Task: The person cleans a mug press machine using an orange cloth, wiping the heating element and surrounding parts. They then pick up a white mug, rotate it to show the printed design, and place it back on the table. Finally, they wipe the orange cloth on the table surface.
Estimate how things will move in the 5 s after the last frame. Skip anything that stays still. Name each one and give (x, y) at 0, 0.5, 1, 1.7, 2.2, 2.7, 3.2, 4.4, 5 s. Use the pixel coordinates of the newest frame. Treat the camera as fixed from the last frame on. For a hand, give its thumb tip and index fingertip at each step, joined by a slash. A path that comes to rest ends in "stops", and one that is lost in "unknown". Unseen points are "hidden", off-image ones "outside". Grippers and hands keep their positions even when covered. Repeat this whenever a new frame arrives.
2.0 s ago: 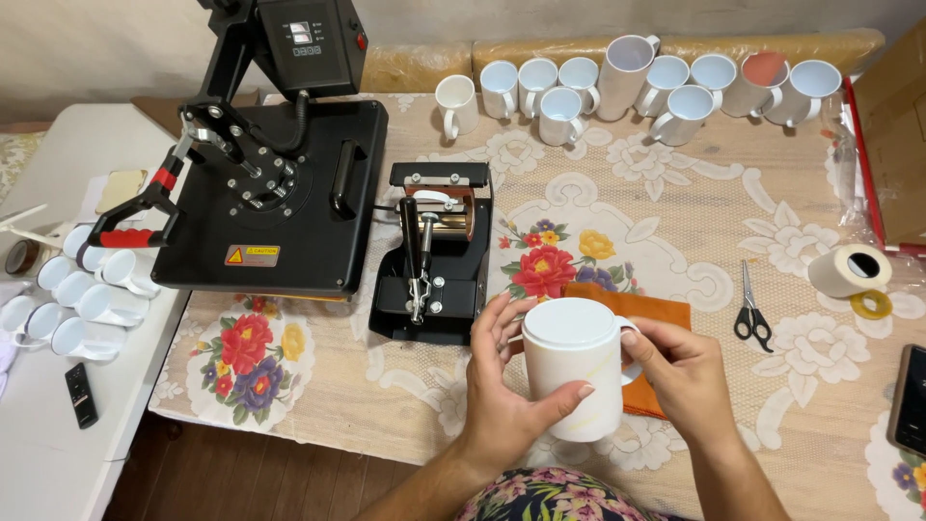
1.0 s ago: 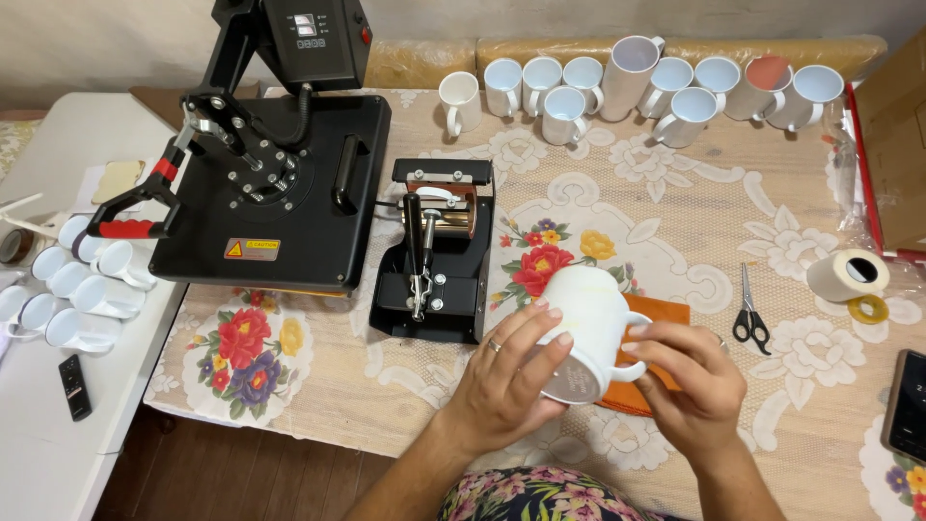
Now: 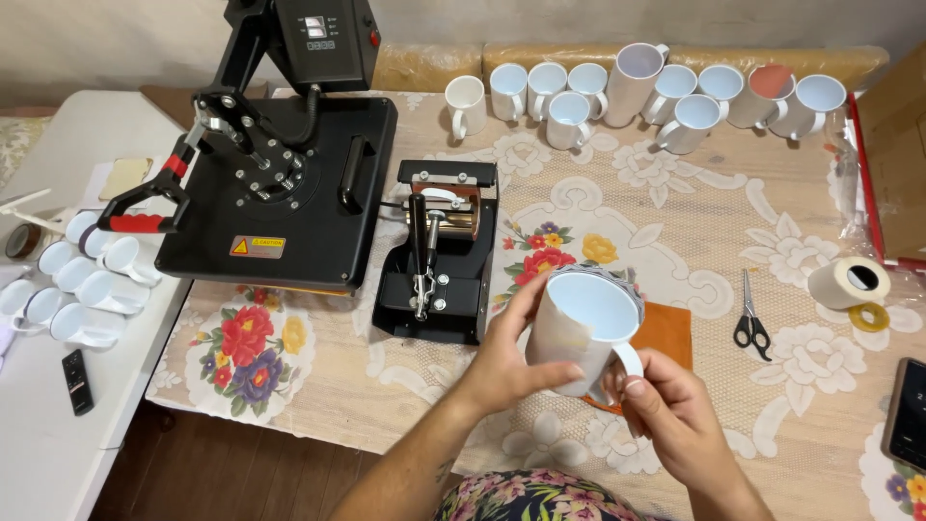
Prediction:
white mug wrapped in transfer paper: (582, 331) (578, 313) (658, 231) (646, 218) stops
orange cloth: (658, 340) (658, 340) (658, 340) (646, 326) (607, 344) (584, 359) (624, 333) (573, 355) (566, 351)
left hand: (573, 366)/(553, 266) (586, 356)/(549, 271) (541, 399)/(539, 382) (582, 341)/(564, 334) (545, 346)/(539, 349) (435, 294)/(429, 283) (424, 190)/(405, 184) (421, 206)/(411, 200) (422, 208)/(411, 201)
right hand: (631, 380)/(617, 392) (620, 354)/(609, 367) (662, 253)/(649, 265) (653, 285)/(670, 272) (652, 332)/(673, 326) (642, 345)/(642, 337) (585, 346)/(575, 321) (559, 331)/(577, 352) (558, 325)/(570, 325)

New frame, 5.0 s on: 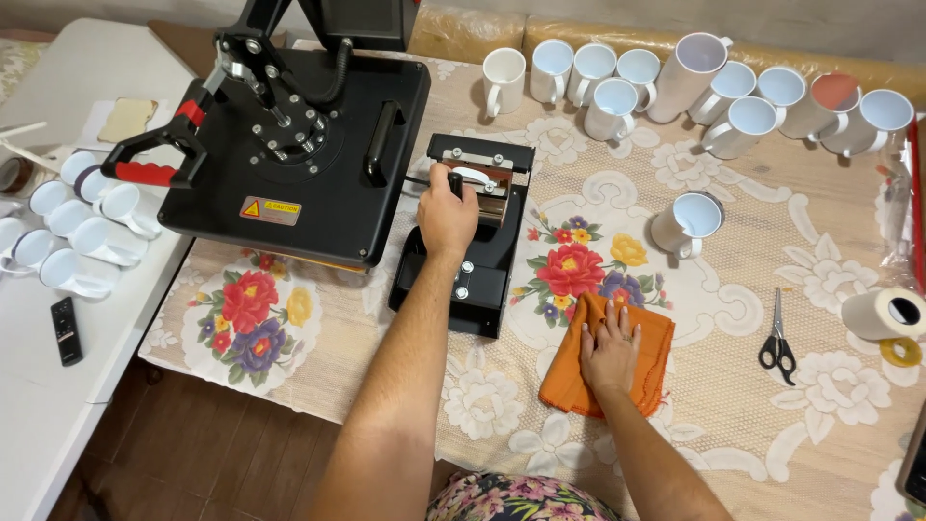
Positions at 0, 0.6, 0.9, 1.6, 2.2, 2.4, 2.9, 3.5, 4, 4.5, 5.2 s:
right hand: (583, 324)/(593, 326) (582, 325)/(594, 331) (582, 326)/(594, 330) (580, 327)/(593, 330) (581, 325)/(600, 309) (581, 326)/(609, 301) (580, 325)/(601, 304) (580, 325)/(599, 311) (582, 326)/(597, 322) (581, 325)/(590, 345) (586, 323)/(598, 307)

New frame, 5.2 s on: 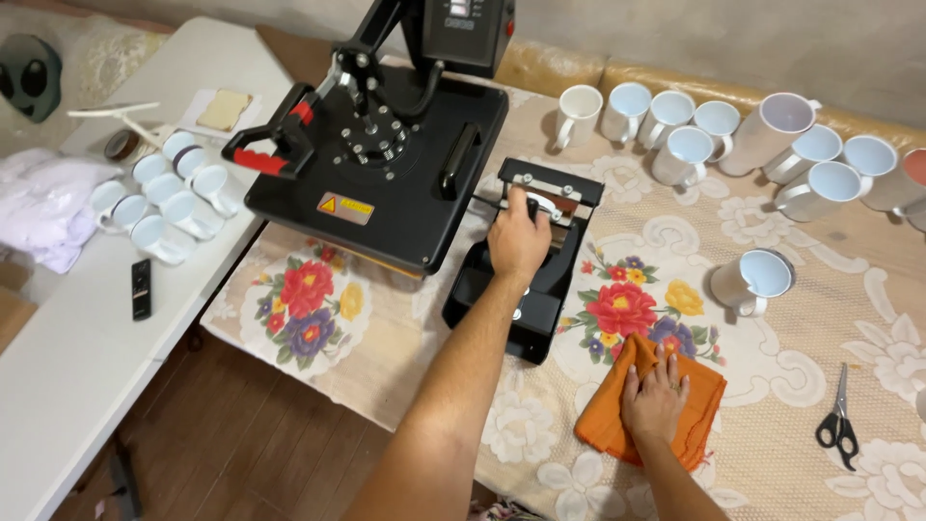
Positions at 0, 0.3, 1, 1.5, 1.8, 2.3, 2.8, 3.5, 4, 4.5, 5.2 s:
orange cloth: (651, 404) (652, 408) (652, 417) (654, 328) (483, 197) (440, 138) (443, 127) (384, 203) (219, 1) outside outside
left hand: (539, 218)/(523, 200) (538, 219)/(522, 206) (537, 221)/(521, 204) (532, 208)/(516, 192) (432, 232)/(471, 225) (338, 276)/(356, 271) (329, 302)/(340, 294) (329, 217)/(332, 187) outside outside outside
right hand: (632, 370)/(645, 355) (633, 372)/(642, 376) (640, 376)/(652, 367) (693, 288)/(663, 296) (425, 219)/(445, 216) (440, 113)/(449, 92) (426, 107)/(425, 111) (355, 208)/(357, 218) (358, 251)/(362, 246) (403, 176)/(416, 147) (454, 145)/(470, 117)

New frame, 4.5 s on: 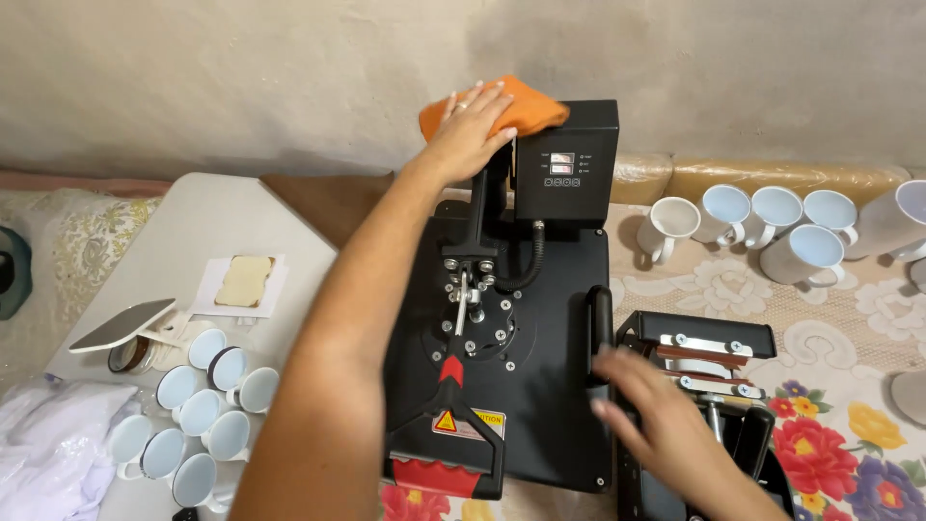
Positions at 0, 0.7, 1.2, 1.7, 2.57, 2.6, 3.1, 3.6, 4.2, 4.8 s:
orange cloth: (499, 110) (560, 129) (579, 148) (575, 138) (652, 184) (654, 186) (659, 158) (822, 108) outside outside
left hand: (516, 134)/(514, 100) (631, 150)/(615, 113) (613, 174)/(630, 127) (645, 162)/(642, 158) (714, 220)/(729, 210) (715, 217)/(730, 207) (696, 129)/(693, 134) (838, 65)/(813, 74) outside outside
right hand: (601, 416)/(600, 370) (598, 322)/(605, 283) (597, 322)/(599, 288) (595, 323)/(595, 290) (595, 323)/(593, 291) (595, 323)/(592, 292) (592, 321)/(591, 289) (770, 374)/(810, 317) outside outside

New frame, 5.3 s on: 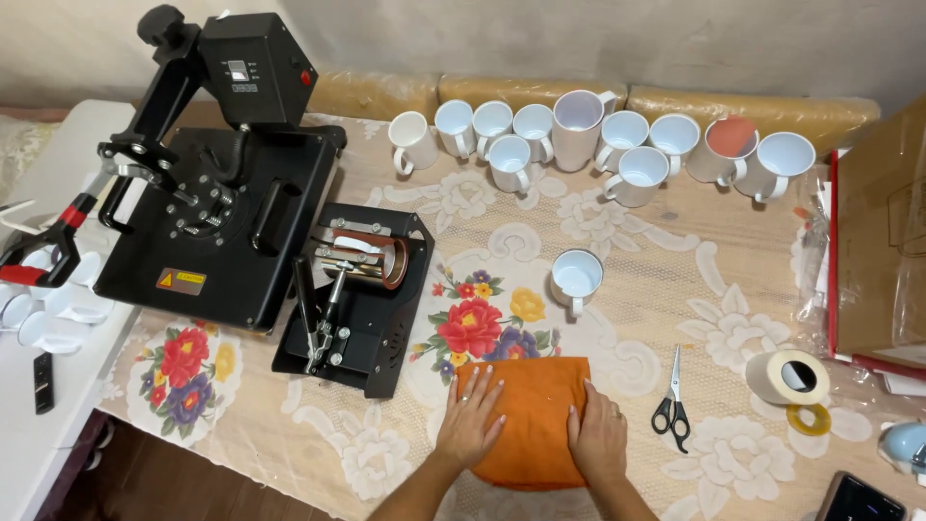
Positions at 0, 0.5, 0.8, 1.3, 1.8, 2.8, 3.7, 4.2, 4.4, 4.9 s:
small yellow tape roll: (809, 417) (809, 417) (809, 417) (809, 417) (809, 417) (809, 417) (809, 417) (793, 419) (778, 424) (778, 424)
right hand: (572, 406)/(588, 379) (574, 407)/(578, 380) (579, 407)/(583, 380) (581, 410)/(585, 380) (578, 406)/(581, 380) (578, 408)/(581, 382) (739, 437)/(771, 426) (774, 430)/(790, 425) (701, 432)/(728, 419) (560, 415)/(582, 391)

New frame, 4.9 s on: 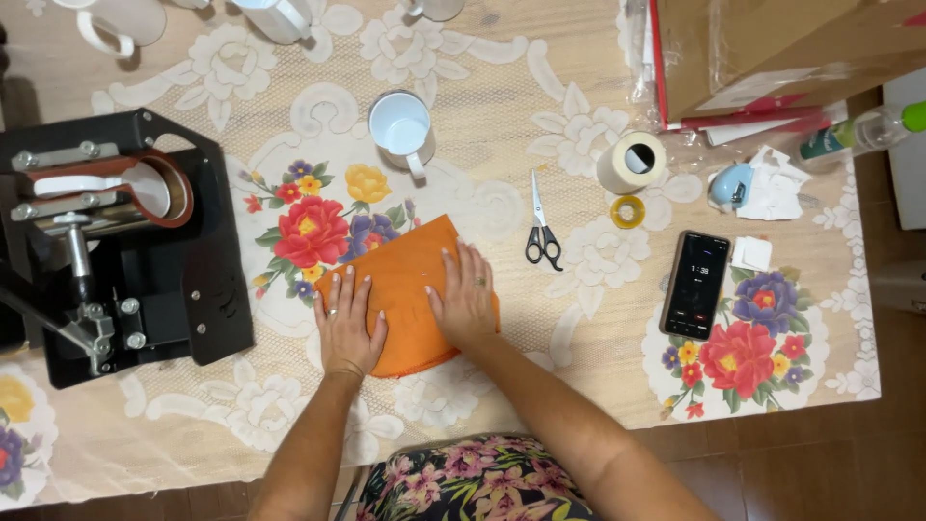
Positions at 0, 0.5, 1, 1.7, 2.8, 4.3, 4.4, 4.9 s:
orange cloth: (405, 298) (405, 296) (405, 301) (409, 300) (449, 347) (450, 313) stops
left hand: (383, 313)/(371, 278) (383, 313)/(369, 277) (374, 320)/(363, 284) (376, 317)/(366, 282) (155, 384)/(163, 371) (59, 314)/outside (41, 296)/outside outside/(0, 247)
right hand: (428, 284)/(442, 251) (433, 278)/(451, 243) (420, 280)/(423, 267) (527, 228)/(526, 222) (412, 290)/(441, 321) (403, 288)/(415, 267) stops

